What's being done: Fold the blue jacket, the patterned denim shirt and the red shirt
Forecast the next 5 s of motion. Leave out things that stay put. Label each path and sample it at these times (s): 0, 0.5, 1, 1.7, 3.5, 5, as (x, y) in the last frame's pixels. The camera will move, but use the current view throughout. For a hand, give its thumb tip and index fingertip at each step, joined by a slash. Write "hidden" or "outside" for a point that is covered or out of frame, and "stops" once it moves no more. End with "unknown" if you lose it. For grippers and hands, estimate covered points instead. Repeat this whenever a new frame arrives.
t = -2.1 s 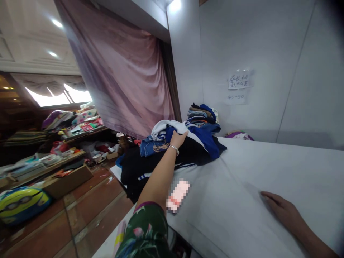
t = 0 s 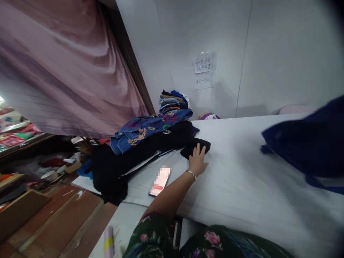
blue and white track jacket: hidden hidden hidden (281, 164) (251, 143) (260, 172)
small black garment: (193, 148) (181, 131) (169, 115) stops

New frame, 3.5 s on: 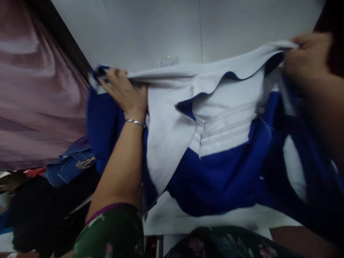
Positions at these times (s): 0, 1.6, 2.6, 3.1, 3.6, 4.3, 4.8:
blue and white track jacket: (210, 143) (224, 165) (217, 167) (213, 167) (213, 165) (217, 161) (208, 161)
left hand: (148, 87)/(127, 73) (198, 191)/(199, 194) (195, 131)/(193, 130) unknown
right hand: (278, 52)/(276, 54) (291, 152)/(290, 155) (224, 131)/(224, 132) (222, 130)/(219, 129) unknown

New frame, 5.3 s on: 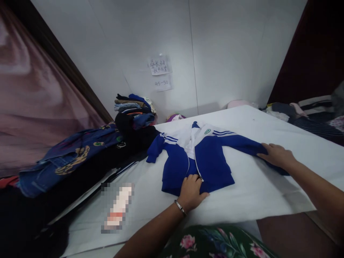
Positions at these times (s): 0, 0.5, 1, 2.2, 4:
blue and white track jacket: (198, 159) (208, 162) (208, 164) (206, 165) (212, 166)
left hand: (209, 192)/(203, 182) (224, 198)/(220, 194) (191, 183)/(187, 174) (199, 189)/(200, 185) unknown
right hand: (256, 152)/(258, 145) (297, 139)/(291, 133) (221, 173)/(215, 172) (200, 160)/(199, 150) (204, 131)/(201, 128)

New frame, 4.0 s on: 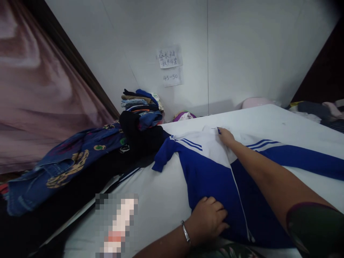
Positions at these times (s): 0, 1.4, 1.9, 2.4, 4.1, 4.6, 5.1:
right hand: (220, 135)/(216, 131) (226, 137)/(223, 137) (224, 136)/(223, 135) (219, 135)/(218, 135) (276, 204)/(272, 187) (281, 208)/(277, 191) (265, 171)/(266, 162)

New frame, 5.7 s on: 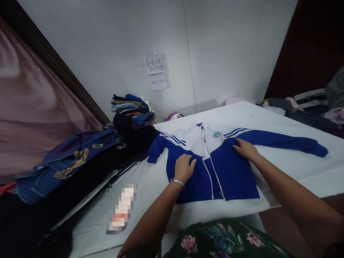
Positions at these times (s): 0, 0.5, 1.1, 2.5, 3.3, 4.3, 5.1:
left hand: (194, 160)/(192, 158) (206, 164)/(205, 165) (218, 174)/(213, 171) (223, 181)/(220, 179) (219, 176)/(220, 175) (219, 175)/(220, 175) (228, 155)/(224, 158)
right hand: (234, 145)/(236, 140) (214, 166)/(214, 166) (211, 148)/(209, 149) (197, 134)/(196, 132) (299, 141)/(302, 140) (313, 111)/(312, 109) (235, 175)/(226, 177)

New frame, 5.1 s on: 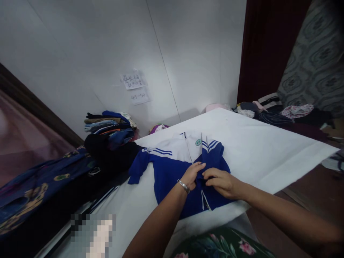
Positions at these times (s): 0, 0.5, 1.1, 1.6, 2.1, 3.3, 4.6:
blue and white track jacket: (189, 171) (190, 169) (195, 176) (195, 173) (182, 174) (183, 181) (185, 176)
left hand: (206, 163)/(205, 166) (225, 172)/(222, 165) (200, 145)/(201, 147) (189, 111)/(190, 115) unknown
right hand: (214, 183)/(206, 187) (220, 163)/(217, 155) (223, 171)/(221, 159) (226, 179)/(223, 162) (195, 187)/(184, 177) (198, 149)/(202, 140) (193, 136)/(192, 135)

